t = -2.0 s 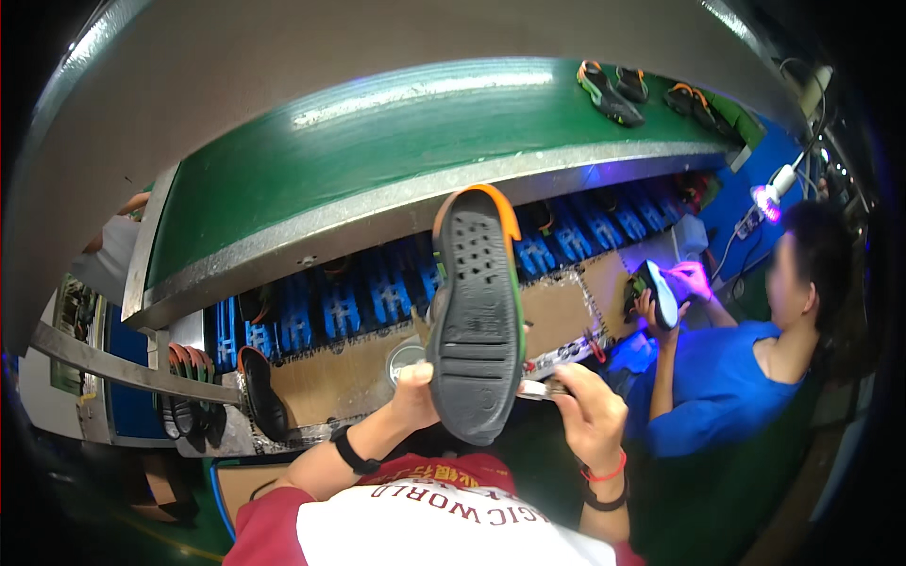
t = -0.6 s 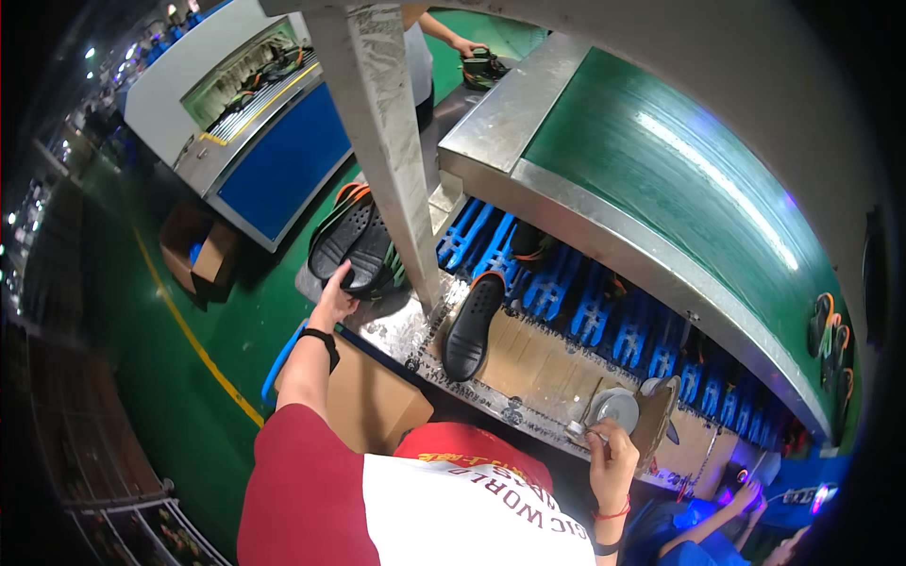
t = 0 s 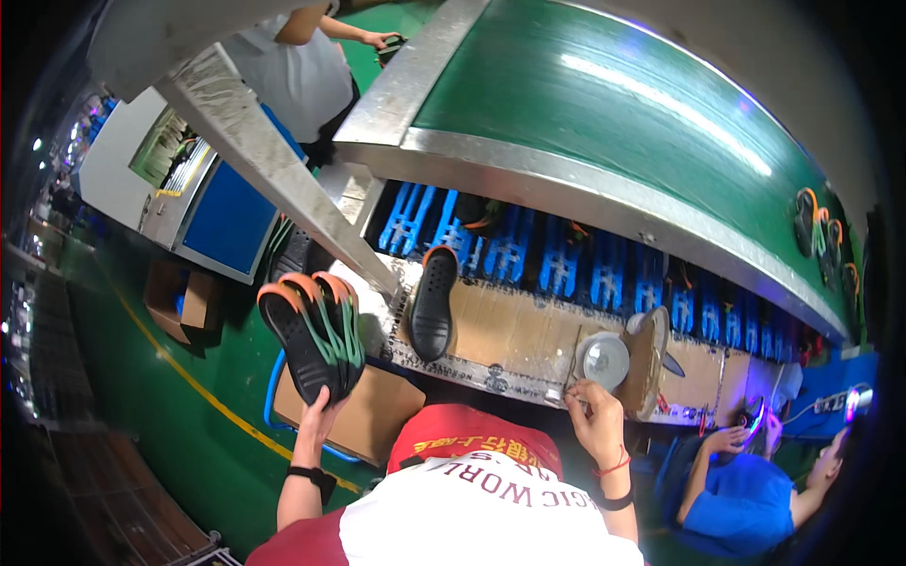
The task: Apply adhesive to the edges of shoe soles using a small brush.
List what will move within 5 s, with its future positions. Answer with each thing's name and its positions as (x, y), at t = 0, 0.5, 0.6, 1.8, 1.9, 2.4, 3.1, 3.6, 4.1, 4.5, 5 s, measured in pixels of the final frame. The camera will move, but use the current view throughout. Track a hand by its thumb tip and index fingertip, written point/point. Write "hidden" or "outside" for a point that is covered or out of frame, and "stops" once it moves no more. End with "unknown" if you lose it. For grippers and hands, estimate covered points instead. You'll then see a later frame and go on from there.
small white adhesive brush: (572, 388) (578, 397) (579, 392) (596, 360) (595, 362) (602, 363) (611, 390) (606, 399) (606, 407) (611, 398) (617, 386)
black sole with orange-green trim: (433, 303) (433, 303) (433, 303) (420, 310) (424, 311) (491, 319) (556, 309) (560, 318) (565, 318) (585, 319) (593, 323)
stack of black, orange and green soles: (314, 337) (537, 315) (553, 319) (613, 317) stops
left hand: (326, 387)/(327, 371) (491, 360)/(496, 347) (508, 360)/(511, 348) (390, 316)/(423, 317) (387, 316)/(429, 315) (502, 390)/(498, 326) (553, 431)/(584, 353) (554, 437)/(584, 356) (555, 438)/(586, 365) (569, 434)/(597, 329) (574, 440)/(590, 312)
right hand: (571, 400)/(575, 395) (588, 405)/(592, 400) (590, 400)/(595, 398) (598, 366)/(603, 366) (598, 365)/(604, 364) (607, 369)/(612, 368) (627, 396)/(633, 390) (626, 401)/(630, 393) (628, 403)/(630, 396) (630, 401)/(634, 391) (635, 394)/(642, 386)

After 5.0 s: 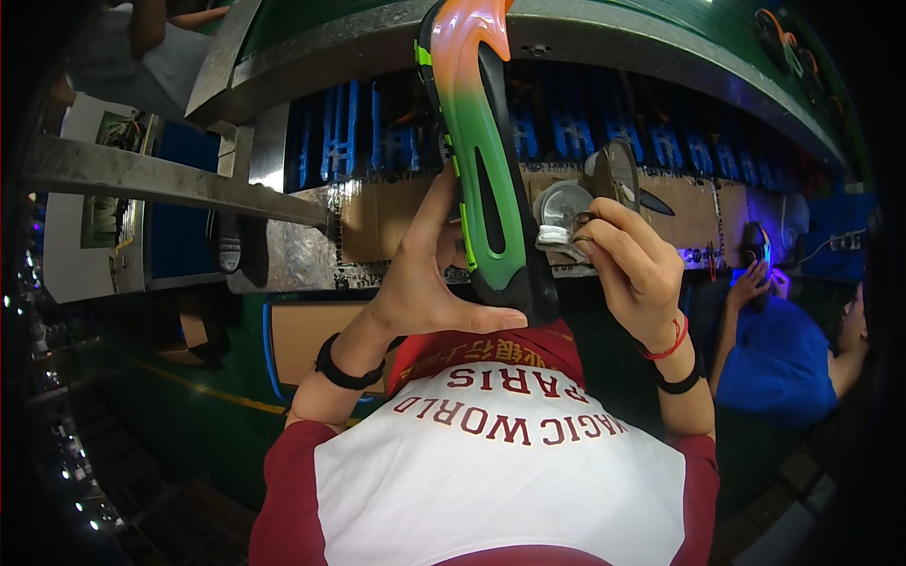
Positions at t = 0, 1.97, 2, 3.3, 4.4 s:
small white adhesive brush: (558, 236) (561, 256) (561, 256) (553, 273) (717, 251)
black sole with orange-green trim: (484, 163) (443, 182) (438, 181) (463, 347) (596, 148)
left hand: (515, 320)/(472, 151) (507, 330)/(489, 215) (507, 335)/(494, 230) (454, 268)/(485, 218) (609, 287)/(584, 148)
right hand: (588, 242)/(590, 228) (591, 249)/(588, 237) (592, 248)/(589, 236) (587, 264)/(585, 252) (731, 262)/(727, 247)

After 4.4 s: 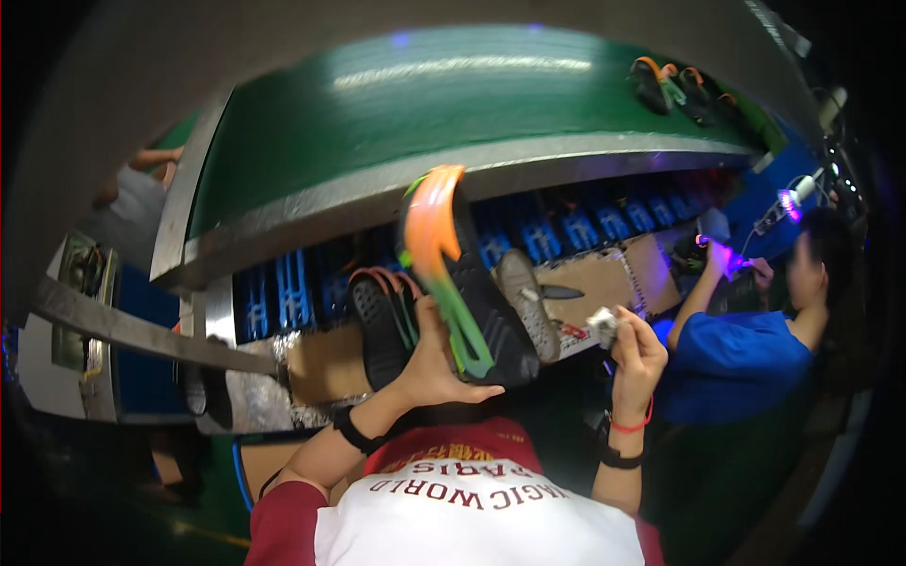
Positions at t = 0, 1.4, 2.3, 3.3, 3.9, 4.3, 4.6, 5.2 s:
small white adhesive brush: (603, 324) (472, 331) (443, 400) (458, 374) (449, 384) (448, 394) stops
black sole with orange-green trim: (464, 283) (624, 91) hidden hidden hidden hidden hidden hidden
black sole with orange-green trim: hidden (372, 339) (338, 410) (362, 454) (383, 467) (396, 467) (398, 467) (408, 464)
left hand: (497, 392)/(451, 288) (344, 354)/(384, 354) (409, 430)/(377, 337) (323, 338)/(368, 338) (361, 361)/(391, 343) (410, 383)/(366, 344) (390, 412)/(344, 376) (406, 384)/(376, 334)
right hand: (619, 328)/(613, 316) (477, 340)/(481, 336) (471, 404)/(462, 395) (480, 380)/(478, 372) (476, 379)/(471, 369) (473, 385)/(468, 377) stops

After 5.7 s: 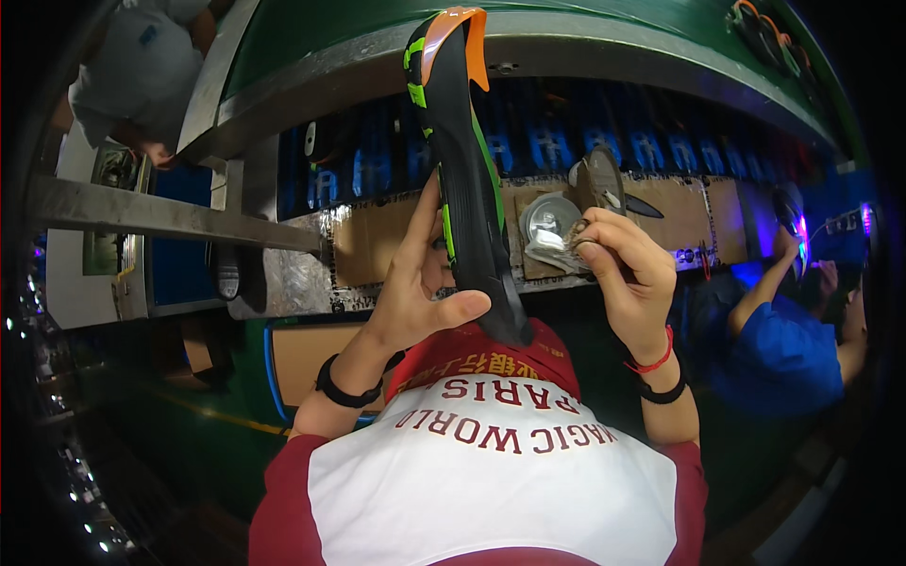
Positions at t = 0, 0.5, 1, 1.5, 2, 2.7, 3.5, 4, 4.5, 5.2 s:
small white adhesive brush: (555, 245) (531, 238) (529, 242) (569, 236) (732, 297) (518, 267) (501, 278) (529, 268) (542, 234) (546, 224)
stack of black, orange and green soles: (226, 272) (226, 272) (226, 272) (226, 272) (226, 272) (226, 272) (278, 316) (332, 249) (332, 243) (313, 246)
black sole with orange-green trim: (470, 177) (482, 185) (480, 188) (500, 175) (722, 4) stops
left hand: (494, 300)/(435, 169) (501, 315)/(449, 177) (499, 312)/(450, 177) (521, 293)/(482, 165) outside/(714, 18) (229, 298)/(237, 317) (304, 355)/(310, 350) (344, 290)/(332, 294) (319, 270)/(307, 261) (352, 294)/(386, 231)
right hand: (586, 247)/(586, 233) (558, 242)/(564, 228) (556, 244)/(563, 233) (607, 235)/(611, 222) (748, 306)/(744, 294) (537, 259)/(534, 251) (506, 275)/(507, 271) (545, 262)/(547, 259) (550, 241)/(553, 237) (552, 235)/(556, 231)

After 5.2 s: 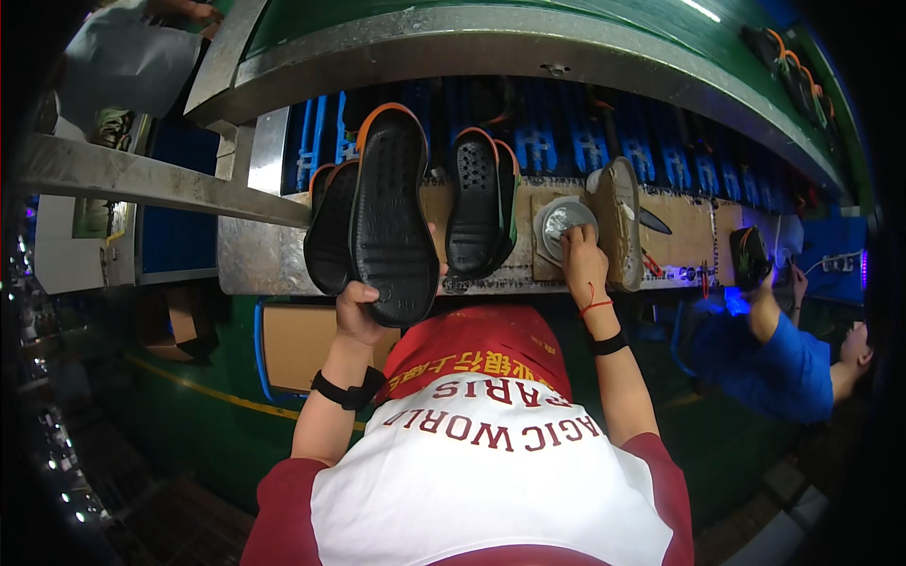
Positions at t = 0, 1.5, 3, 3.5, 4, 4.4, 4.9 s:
small white adhesive brush: (559, 228) (544, 266) (555, 254) (561, 241) (590, 247) (551, 281) (544, 288)
black sole with orange-green trim: (392, 215) (461, 177) (481, 180) (484, 188) (436, 207) (468, 374) (484, 370)
left hand: (369, 286)/(405, 220) (496, 333)/(489, 224) (512, 338)/(479, 169) (512, 346)/(485, 179) (509, 349)/(500, 220) (480, 265)/(489, 234) (505, 265)/(509, 240)
right hand: (564, 239)/(569, 235) (571, 261)/(569, 249) (580, 259)/(585, 249) (588, 250)/(593, 240) (615, 254)/(620, 245) (582, 282)/(585, 273) (574, 286)/(577, 274)

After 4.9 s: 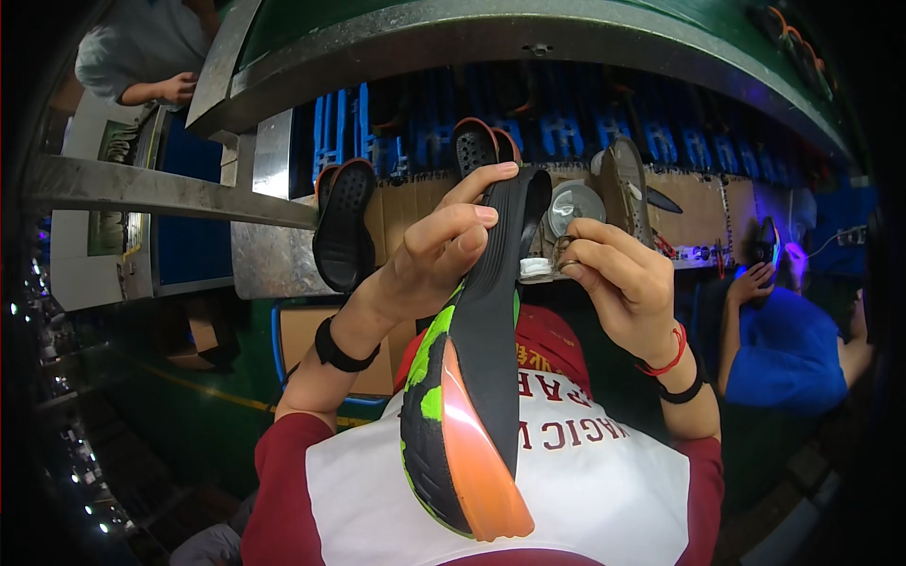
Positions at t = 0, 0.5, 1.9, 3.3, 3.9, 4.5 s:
small white adhesive brush: (541, 269) (543, 279) (658, 275) (574, 221) (570, 261) (583, 242)
black sole with orange-green trim: (470, 351) (476, 350) (763, 2) hidden hidden hidden
black sole with orange-green trim: hidden hidden hidden (426, 184) (419, 269) (424, 327)
left hand: (502, 248)/(491, 216) (495, 239)/(497, 215) (643, 141)/(629, 86) (490, 277)/(477, 206) (530, 323)/(531, 197) (537, 217)/(507, 160)
right hand: (573, 265)/(574, 252) (577, 270)/(575, 259) (678, 281)/(679, 270) (596, 233)/(597, 223) (594, 269)/(599, 256) (608, 251)/(613, 238)

